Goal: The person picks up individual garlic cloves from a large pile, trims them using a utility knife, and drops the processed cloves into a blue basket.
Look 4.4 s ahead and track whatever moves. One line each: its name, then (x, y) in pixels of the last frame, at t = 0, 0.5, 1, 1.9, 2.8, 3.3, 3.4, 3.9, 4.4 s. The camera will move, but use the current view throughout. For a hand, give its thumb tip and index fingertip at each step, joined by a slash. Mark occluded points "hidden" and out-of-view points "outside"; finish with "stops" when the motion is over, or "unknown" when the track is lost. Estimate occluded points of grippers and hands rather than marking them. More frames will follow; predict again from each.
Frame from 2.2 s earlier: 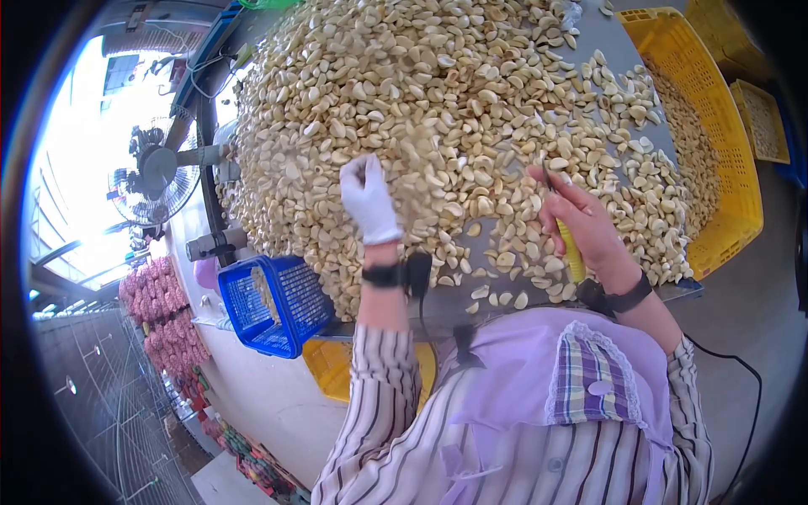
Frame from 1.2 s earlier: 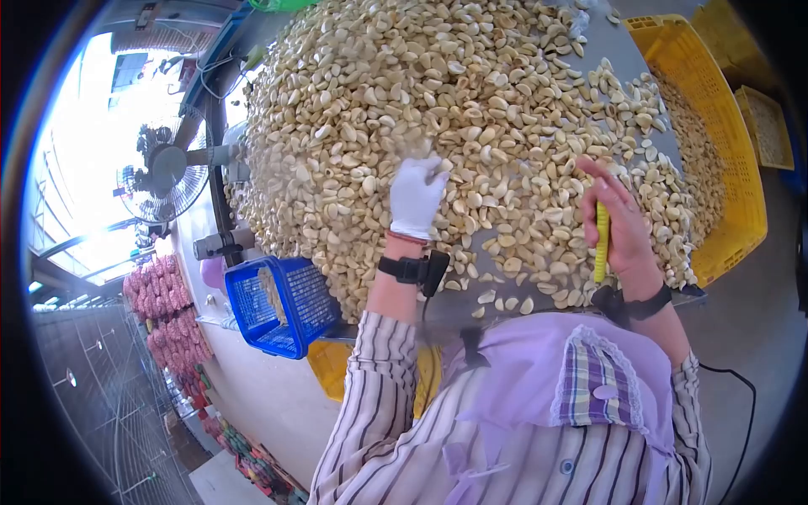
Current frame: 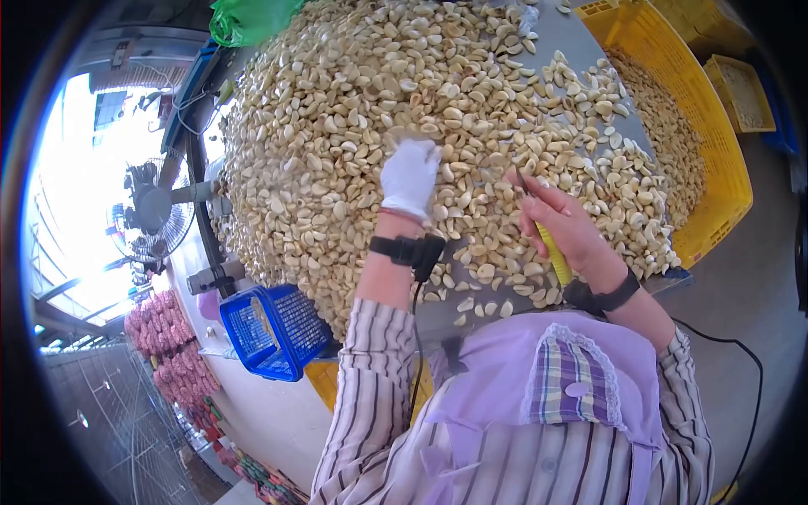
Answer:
yellow utility knife: (544, 231) (543, 228) (562, 219) (544, 235) (536, 263) (572, 219) (569, 224) (538, 246) (551, 230)
handful of peeled garlic cloves: hidden hidden hidden hidden (486, 224) (450, 211) (450, 206) (437, 269) (432, 216)
left hand: (439, 152)/(426, 147) (453, 156)/(440, 152) (447, 168)/(442, 154) (438, 205)/(437, 194) (488, 229)/(483, 215) (469, 210)/(457, 198) (470, 208)/(462, 199) (428, 263)/(452, 255) (450, 213)/(440, 205)
right hand: (527, 199)/(513, 180) (528, 197)/(512, 185) (551, 178)/(533, 170) (525, 208)/(511, 187) (507, 248)/(491, 205) (567, 170)/(547, 159) (560, 177)/(541, 165) (518, 229)/(499, 206) (534, 198)/(519, 183)

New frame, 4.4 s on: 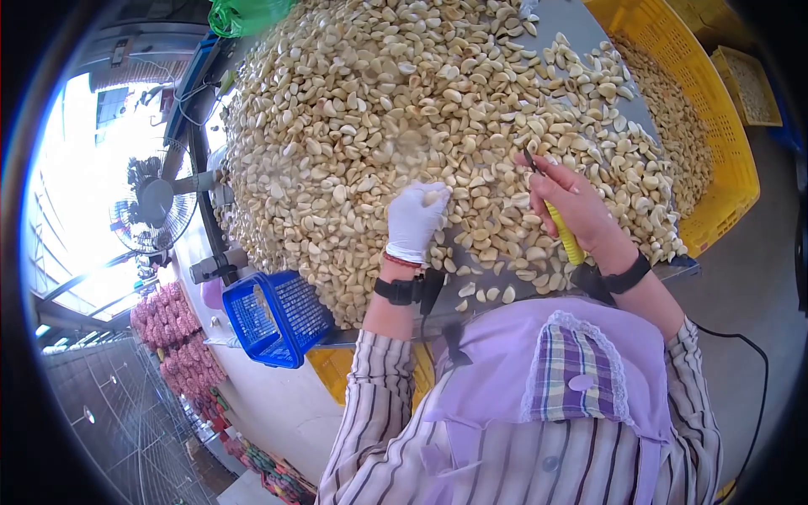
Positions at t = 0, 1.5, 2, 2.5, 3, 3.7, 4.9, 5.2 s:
yellow utility knife: (553, 212) (539, 225) (542, 215) (528, 232) (493, 255) (514, 236) (640, 199) (606, 210)
handful of peeled garlic cloves: (432, 198) (377, 256) (248, 298) hidden hidden hidden hidden hidden
left hand: (450, 195)/(441, 188) (370, 237)/(377, 221) (262, 289)/(244, 292) (402, 243)/(393, 237) (447, 265)/(441, 251) (395, 224)/(393, 218) (562, 184)/(548, 179) (544, 172)/(547, 168)
right hand: (535, 179)/(521, 164) (517, 197)/(501, 168) (519, 179)/(504, 157) (503, 208)/(492, 187) (476, 258)/(456, 221) (490, 217)/(477, 193) (645, 147)/(624, 126) (599, 173)/(588, 147)

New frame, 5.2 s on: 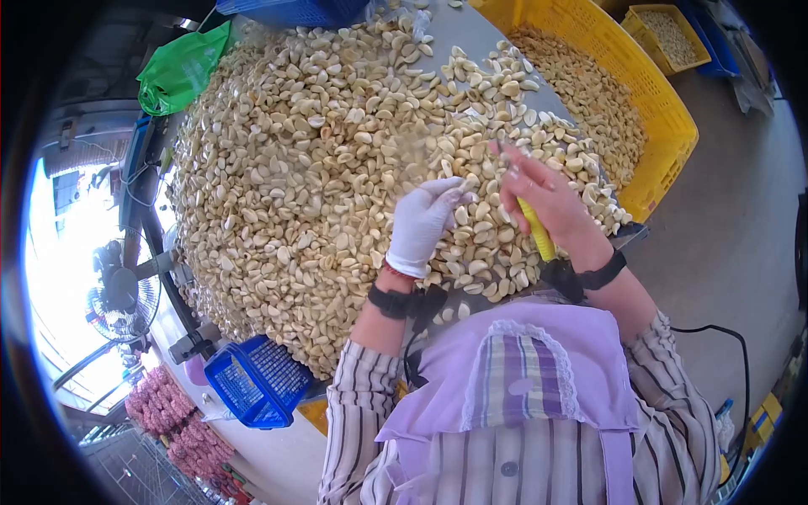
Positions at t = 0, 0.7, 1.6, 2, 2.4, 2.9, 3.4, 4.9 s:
yellow utility knife: (526, 208) (536, 195) (501, 208) (560, 187) (595, 173) (572, 183) (522, 216) (532, 217)
handful of peeled garlic cloves: (465, 187) (441, 172) (448, 196) (466, 200) (471, 197) (475, 193) (481, 216) (493, 188)
left hand: (457, 190)/(461, 184) (437, 178)/(436, 175) (455, 195)/(453, 193) (469, 203)/(478, 186) (453, 150)/(428, 138) (480, 198)/(474, 185) (478, 219)/(483, 220) (489, 197)/(487, 183)
right hand: (508, 176)/(495, 152) (521, 151)/(502, 138) (474, 217)/(461, 173) (551, 140)/(526, 126) (598, 129)/(575, 108) (574, 131)/(548, 117) (506, 213)/(485, 170) (518, 211)/(500, 166)

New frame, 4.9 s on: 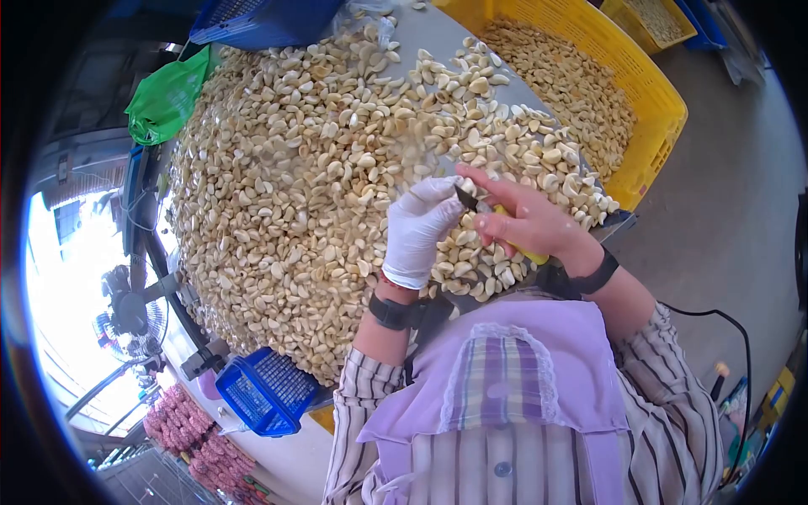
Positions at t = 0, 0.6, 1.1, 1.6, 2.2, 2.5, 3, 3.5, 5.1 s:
yellow utility knife: (501, 217) (537, 200) (579, 181) (496, 210) (495, 215) (586, 178) (581, 186) (535, 189) (458, 239)
handful of peeled garlic cloves: (460, 192) (442, 220) (495, 195) (423, 210) (423, 220) (401, 217) (367, 214) hidden hidden
left hand: (455, 201)/(453, 187) (439, 200)/(450, 188) (506, 197)/(499, 191) (418, 217)/(426, 190) (436, 227)/(437, 207) (514, 200)/(517, 187) (356, 191)/(381, 183) (375, 225)/(378, 199) (251, 363)/(242, 355)
right hand: (484, 214)/(465, 168) (519, 164)/(502, 145) (575, 134)/(553, 114) (483, 210)/(463, 172) (488, 209)/(468, 171) (579, 133)/(557, 113) (575, 139)/(553, 120) (520, 143)/(499, 128) (407, 211)/(396, 183)

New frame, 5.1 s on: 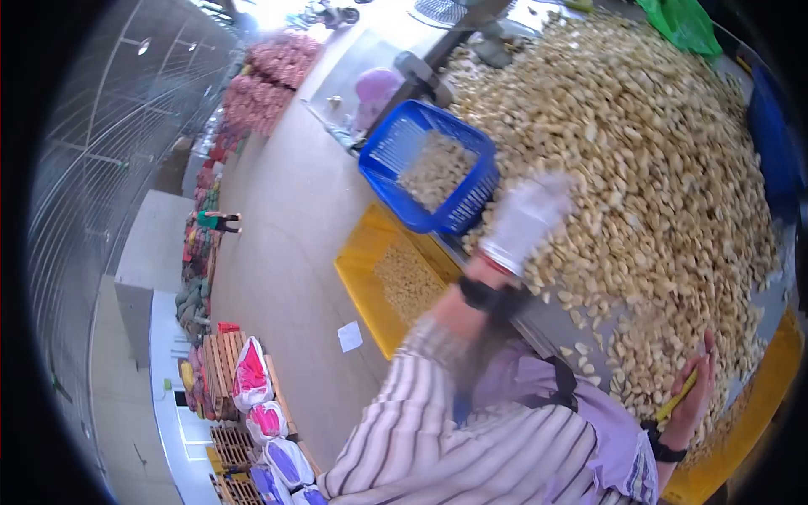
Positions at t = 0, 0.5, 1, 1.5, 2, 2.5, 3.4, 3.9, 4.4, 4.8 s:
yellow utility knife: (679, 394) (709, 401) (722, 436) (711, 391) (719, 409) (688, 411) (696, 415) (688, 411) (694, 421) (700, 405)
handful of peeled garlic cloves: hidden hidden hidden hidden hidden hidden (703, 366) (695, 380) (705, 340) (708, 369)
left hand: (557, 203)/(559, 185) (615, 271)/(633, 242) (722, 351)/(747, 331) (665, 301)/(676, 285) (653, 360)/(658, 354) (650, 377)/(655, 368) (701, 370)/(703, 357) (700, 374)/(697, 368) (709, 347)/(708, 343) (714, 361)/(715, 358)
right hand: (702, 356)/(710, 334) (734, 381)/(730, 360) (749, 419)/(750, 396) (707, 383)/(722, 366) (717, 412)/(731, 403) (682, 411)/(704, 392) (711, 395)/(722, 373) (702, 391)/(708, 367) (721, 400)/(722, 383) (700, 393)/(720, 367)

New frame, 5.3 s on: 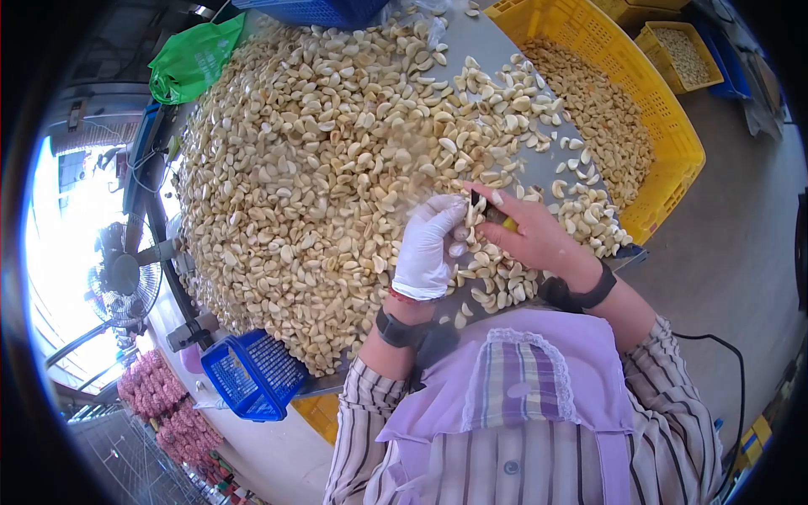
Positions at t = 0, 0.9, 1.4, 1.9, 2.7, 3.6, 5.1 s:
yellow utility knife: (508, 223) (515, 241) (509, 241) (545, 213) (522, 216) (569, 202) (553, 211)
handful of peeled garlic cloves: (465, 217) (477, 224) (469, 221) (450, 150) (493, 184) hidden (340, 202)
left hand: (456, 203)/(458, 199) (463, 230)/(461, 221) (460, 234)/(455, 217) (460, 162)/(445, 158) (485, 183)/(479, 179) (517, 117)/(510, 116) (317, 180)/(344, 167)
right hand: (483, 235)/(471, 181) (490, 245)/(465, 202) (486, 246)/(453, 211) (529, 170)/(507, 153) (496, 204)/(487, 163) (561, 159)/(543, 137) (544, 161)/(522, 152)

